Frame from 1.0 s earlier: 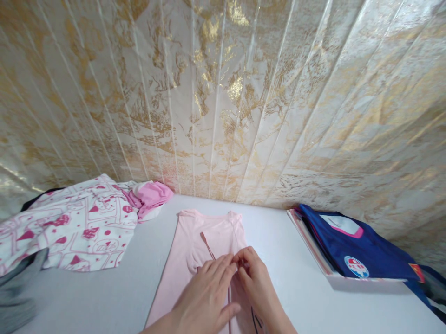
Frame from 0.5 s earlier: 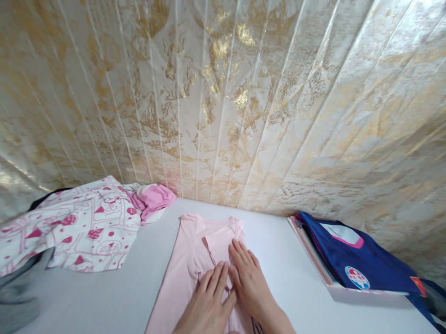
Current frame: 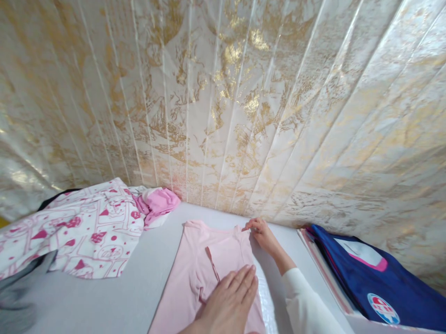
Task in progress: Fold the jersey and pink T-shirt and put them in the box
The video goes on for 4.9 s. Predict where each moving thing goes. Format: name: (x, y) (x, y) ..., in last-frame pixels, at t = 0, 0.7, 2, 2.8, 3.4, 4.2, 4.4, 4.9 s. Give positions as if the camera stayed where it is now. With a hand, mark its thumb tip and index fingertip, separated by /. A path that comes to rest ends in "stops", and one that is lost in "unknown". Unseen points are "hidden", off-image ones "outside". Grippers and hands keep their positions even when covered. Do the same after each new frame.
light pink T-shirt with rabbit print: (212, 278) (210, 277) (211, 281) (207, 273) (209, 282) (208, 287) stops
left hand: (256, 323)/(259, 281) (251, 299)/(254, 271) (228, 307)/(227, 266) (193, 218)/(195, 219) (205, 265)/(207, 243) (185, 291)/(199, 290) (183, 290)/(195, 294) (183, 294)/(192, 296)
right hand: (257, 233)/(246, 231) (257, 229)/(249, 225) (225, 253)/(229, 236) (199, 265)/(202, 240) (214, 257)/(218, 237) (213, 286)/(202, 290) (208, 294)/(201, 297) (205, 297)/(200, 300)

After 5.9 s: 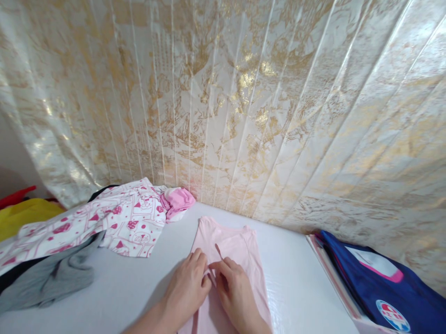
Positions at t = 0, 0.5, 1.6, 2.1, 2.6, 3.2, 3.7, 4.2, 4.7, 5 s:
light pink T-shirt with rabbit print: (222, 278) (222, 277) (223, 277) (221, 279) (220, 280) (220, 280) (220, 278) (223, 276) (222, 273) (224, 269)
left hand: (197, 274)/(206, 272) (202, 271)/(206, 279) (196, 299)/(213, 282) (197, 302)/(210, 282) (196, 302)/(210, 280) (193, 303)/(214, 273) (212, 321)/(221, 275) (234, 276)/(239, 249) (230, 275)/(234, 248) (230, 277)/(233, 248)
right hand: (221, 277)/(209, 273) (213, 296)/(210, 288) (226, 273)/(219, 275) (219, 278)/(213, 284) (217, 281)/(211, 279) (219, 291)/(206, 295) (235, 269)/(226, 253) (257, 259)/(249, 242) (234, 272)/(237, 249) (242, 243)/(242, 230)

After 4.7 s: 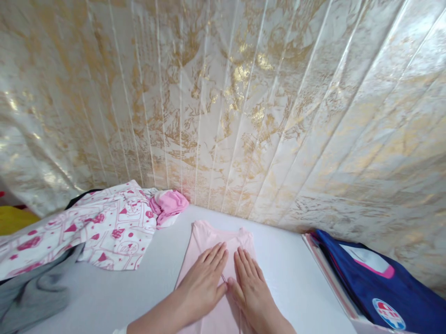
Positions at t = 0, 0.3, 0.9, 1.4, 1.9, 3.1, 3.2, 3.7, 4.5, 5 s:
light pink T-shirt with rabbit print: (219, 280) (221, 275) (222, 265) (220, 265) (221, 272) (217, 272) (217, 273) (217, 269) (217, 269) (217, 279)
left hand: (228, 282)/(231, 252) (228, 284)/(231, 252) (252, 282)/(255, 256) (252, 283)/(257, 259) (251, 279)/(259, 269) (200, 221)/(201, 220) (201, 220)/(202, 221) (193, 222)/(199, 222) (195, 215)/(201, 217) (205, 247)/(208, 229)
right hand: (232, 277)/(235, 253) (239, 245)/(239, 232) (256, 230)/(250, 234) (259, 223)/(254, 226) (248, 230)/(246, 230) (220, 262)/(223, 239) (220, 262)/(223, 239) (213, 255)/(210, 233) (210, 244)/(203, 230) (235, 233)/(230, 222)

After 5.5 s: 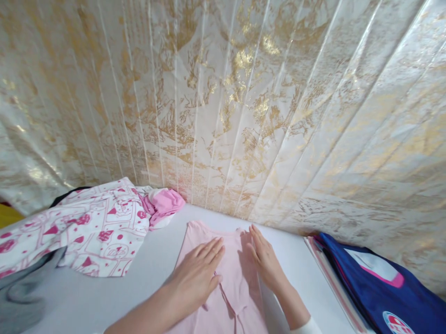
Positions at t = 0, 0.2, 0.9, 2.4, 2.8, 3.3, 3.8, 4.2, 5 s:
light pink T-shirt with rabbit print: (217, 281) (216, 278) (215, 279) (212, 314) (211, 330) outside outside outside outside
left hand: (220, 277)/(228, 250) (252, 290)/(257, 261) (260, 302)/(257, 265) (233, 287)/(234, 255) (206, 299)/(208, 264) outside/(201, 301) outside outside outside
right hand: (249, 245)/(247, 230) (257, 236)/(246, 231) (254, 227)/(246, 232) (237, 254)/(237, 236) (221, 282)/(225, 255) outside/(232, 301) outside outside outside

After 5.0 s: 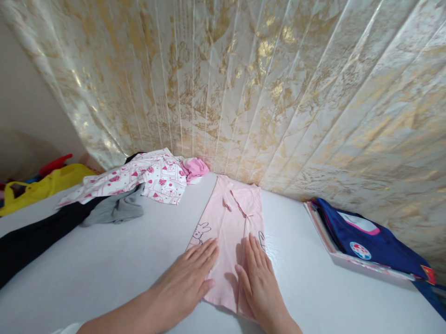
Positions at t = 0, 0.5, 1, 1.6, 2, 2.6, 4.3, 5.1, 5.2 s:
light pink T-shirt with rabbit print: (229, 239) (229, 241) (231, 242) (231, 244) (230, 244) (231, 242) (224, 246) (221, 224) (222, 225)
left hand: (211, 278)/(221, 251) (193, 270)/(212, 259) (182, 284)/(185, 287) (177, 285)/(185, 290) (182, 306)/(198, 305) (196, 287)/(204, 292) (200, 242)/(197, 245) (222, 212)/(231, 201) (229, 238)/(238, 220)
right hand: (237, 267)/(244, 241) (240, 269)/(241, 245) (206, 296)/(199, 286) (202, 294)/(202, 305) (220, 283)/(214, 291) (252, 319)/(239, 304) (270, 260)/(260, 260) (250, 198)/(247, 198) (249, 198)/(246, 198)

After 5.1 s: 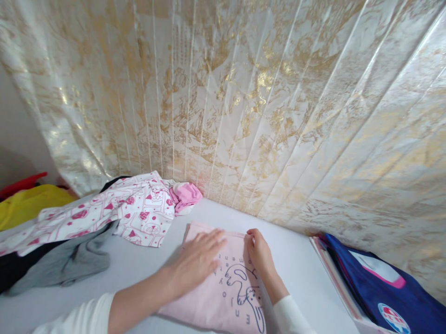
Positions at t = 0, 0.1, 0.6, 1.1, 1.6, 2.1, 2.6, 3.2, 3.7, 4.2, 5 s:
light pink T-shirt with rabbit print: (215, 276) (216, 279) (225, 281) (224, 282) (225, 277) (241, 269) (243, 263) (243, 264) (243, 264) (241, 264) (240, 261)
left hand: (217, 261)/(228, 244) (224, 307)/(236, 275) (241, 325)/(244, 282) (267, 282)/(264, 256) (264, 268)/(258, 245) (243, 244)/(250, 233) (193, 248)/(198, 246) (193, 244)/(196, 246) (201, 239)/(198, 245) (197, 242)/(200, 241) outside/(239, 311)
right hand: (251, 237)/(246, 236) (250, 237)/(246, 235) (269, 283)/(268, 267) (277, 299)/(273, 282) (295, 291)/(289, 280) (253, 275)/(254, 256) (229, 304)/(223, 290) (232, 298)/(223, 300) (230, 310)/(220, 303) (249, 328)/(238, 294) (238, 284)/(235, 262)

